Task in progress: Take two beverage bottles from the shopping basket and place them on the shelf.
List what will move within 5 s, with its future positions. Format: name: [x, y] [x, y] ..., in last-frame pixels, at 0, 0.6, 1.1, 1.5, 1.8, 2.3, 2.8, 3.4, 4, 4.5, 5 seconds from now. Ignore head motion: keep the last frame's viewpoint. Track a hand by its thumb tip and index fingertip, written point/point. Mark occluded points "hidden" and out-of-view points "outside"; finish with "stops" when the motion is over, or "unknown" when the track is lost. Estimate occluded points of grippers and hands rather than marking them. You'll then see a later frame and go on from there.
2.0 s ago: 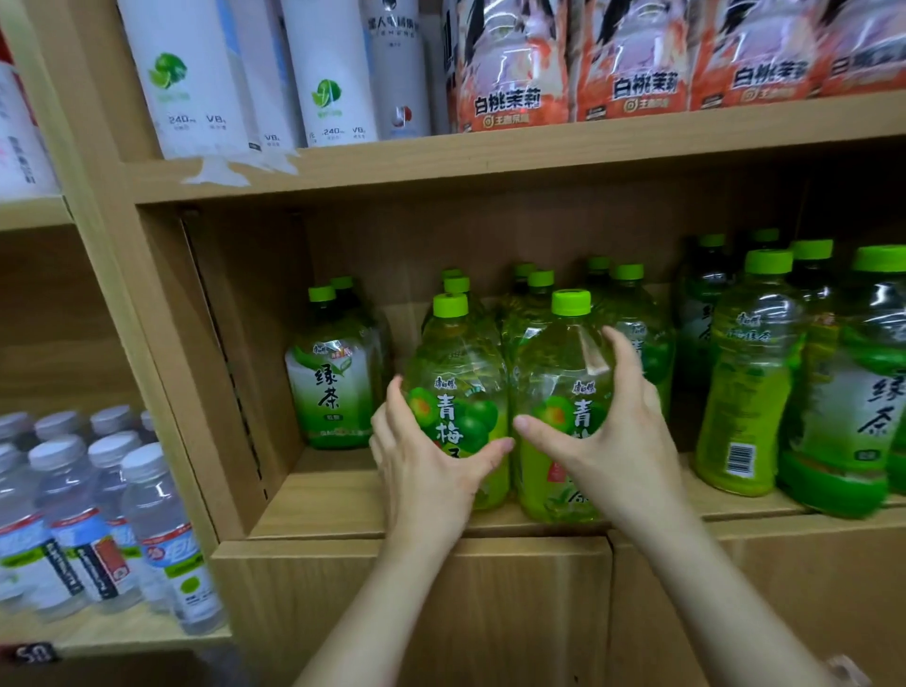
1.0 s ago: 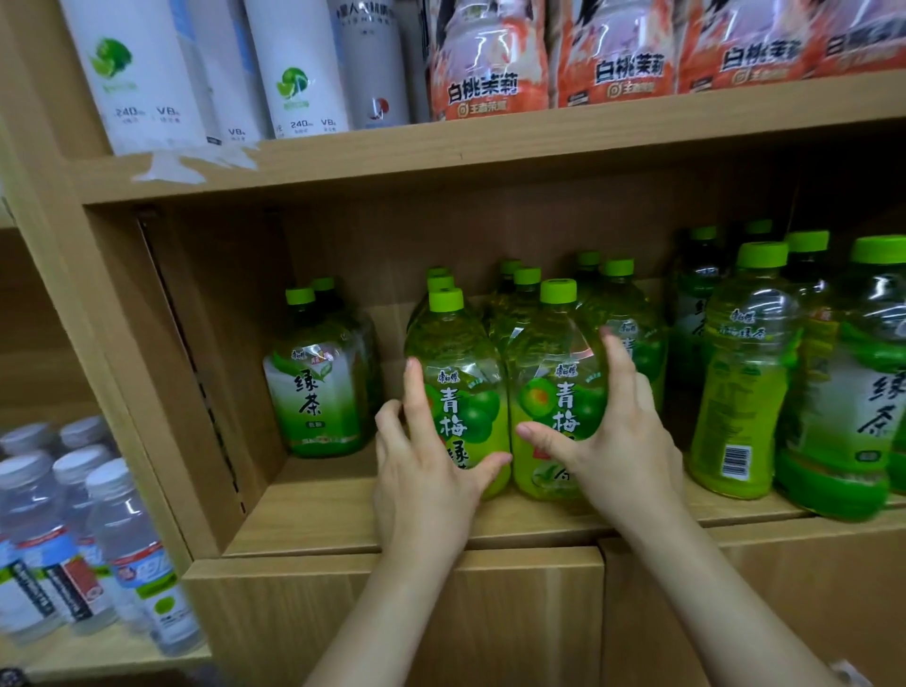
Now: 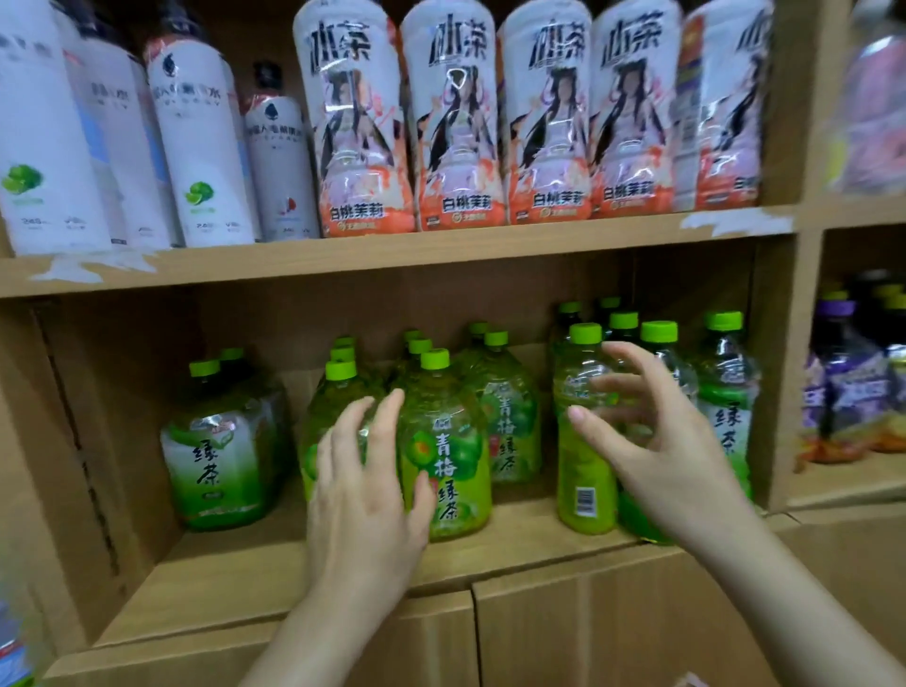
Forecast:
slim green tea bottle: [655, 425] [655, 425] [590, 431] [599, 424] [587, 427] stops
slim green tea bottle: [725, 404] [725, 404] [725, 404] [725, 404] [717, 408] [694, 404] [697, 401] [701, 401] [640, 373] stops
slim green tea bottle: [623, 375] [623, 375] [623, 375] [623, 375] [643, 409] [661, 413] [687, 413] [863, 442] [844, 400] [781, 410] [732, 392]
left hand: [424, 481]/[393, 395] [678, 321]/[645, 298] [532, 350]/[574, 308] [623, 292]/[633, 273] [665, 345]/[668, 309] [650, 356]/[672, 305] [703, 311]/[675, 304] [726, 425]/[654, 388] [653, 396]/[617, 388] [744, 485]/[732, 401] [720, 432]/[682, 410]
right hand: [568, 415]/[597, 339] [712, 377]/[754, 322] [566, 420]/[617, 337] [683, 387]/[755, 333] [683, 403]/[738, 330] [691, 409]/[724, 365] [697, 435]/[723, 390] [800, 456]/[830, 409] [793, 432]/[821, 380] [709, 439]/[782, 399] [731, 432]/[724, 405]

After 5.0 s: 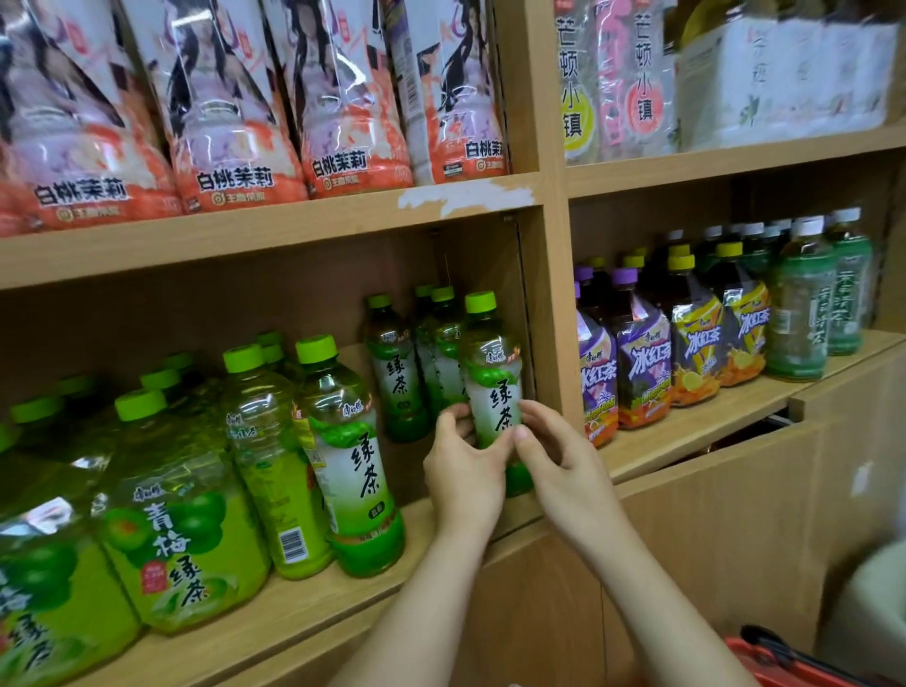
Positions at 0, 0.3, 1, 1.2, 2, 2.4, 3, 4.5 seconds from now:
slim yellow-green plum tea bottle: [273, 465] [273, 465] [273, 465] [256, 456] [322, 453] [405, 431] [405, 425] [390, 373]
slim green tea bottle: [344, 456] [344, 456] [344, 456] [344, 457] [445, 427] [493, 419] [505, 414] [420, 407]
slim green tea bottle: [494, 392] [481, 381] [422, 381] [422, 381] [422, 381] [422, 381] [422, 381] [456, 385]
left hand: [514, 427]/[479, 407] [492, 418]/[459, 396] [348, 488]/[311, 445] [307, 495]/[255, 443] [342, 454]/[301, 385] [398, 418]/[379, 368] [436, 460]/[394, 422] [443, 435]/[412, 409]
right hand: [515, 429]/[514, 397] [509, 407]/[503, 392] [360, 481]/[398, 423] [312, 508]/[371, 428] [409, 475]/[474, 406] [457, 460]/[509, 410] [470, 461]/[521, 412] [440, 464]/[485, 404]

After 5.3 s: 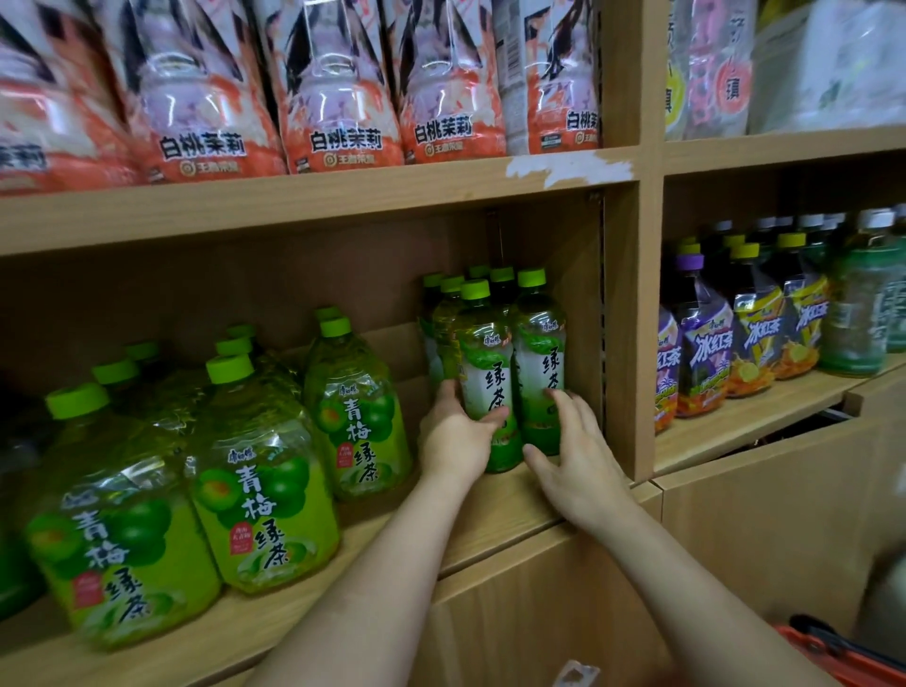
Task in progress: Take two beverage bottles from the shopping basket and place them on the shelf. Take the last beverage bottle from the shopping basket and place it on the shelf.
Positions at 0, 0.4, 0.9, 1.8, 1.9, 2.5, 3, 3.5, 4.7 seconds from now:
large green plum tea bottle: hidden hidden hidden outside outside outside outside [466, 486] [410, 452]
left hand: [512, 410]/[476, 386] [493, 418]/[497, 394] [638, 576]/[693, 589] outside outside outside outside [507, 553]/[426, 382] [413, 452]/[355, 394]
right hand: [523, 442]/[549, 384] [572, 458]/[571, 403] outside outside outside outside outside [417, 570]/[530, 404] [389, 497]/[420, 417]

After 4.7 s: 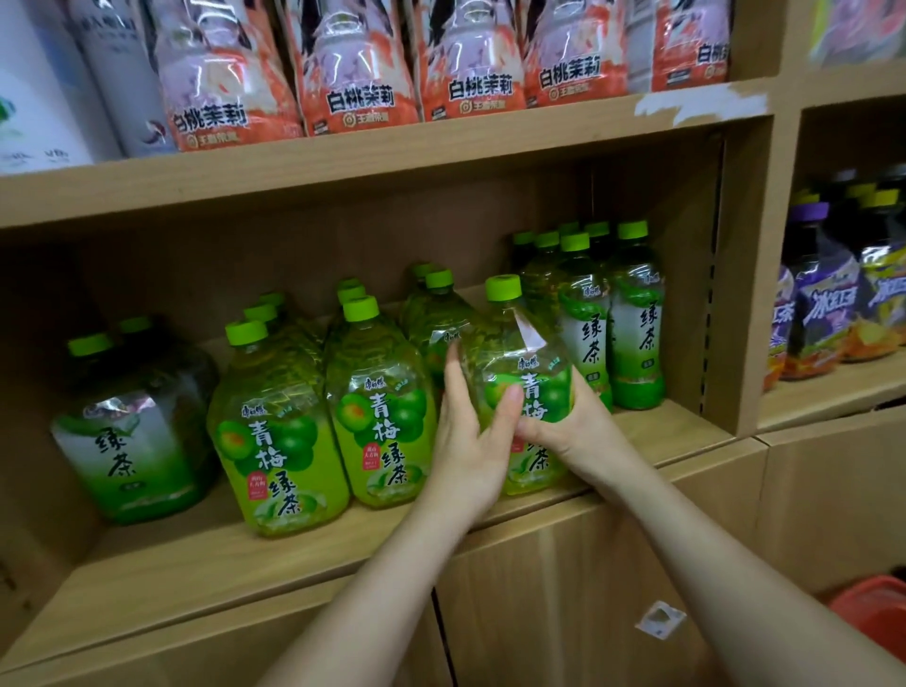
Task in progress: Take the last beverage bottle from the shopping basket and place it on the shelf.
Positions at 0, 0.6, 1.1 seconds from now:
large green plum tea bottle: [520, 390] [477, 380] [475, 382]
left hand: [526, 387]/[467, 336] [423, 462]/[394, 356] [371, 486]/[332, 379]
right hand: [499, 429]/[521, 363] [454, 412]/[507, 372] [456, 433]/[508, 344]

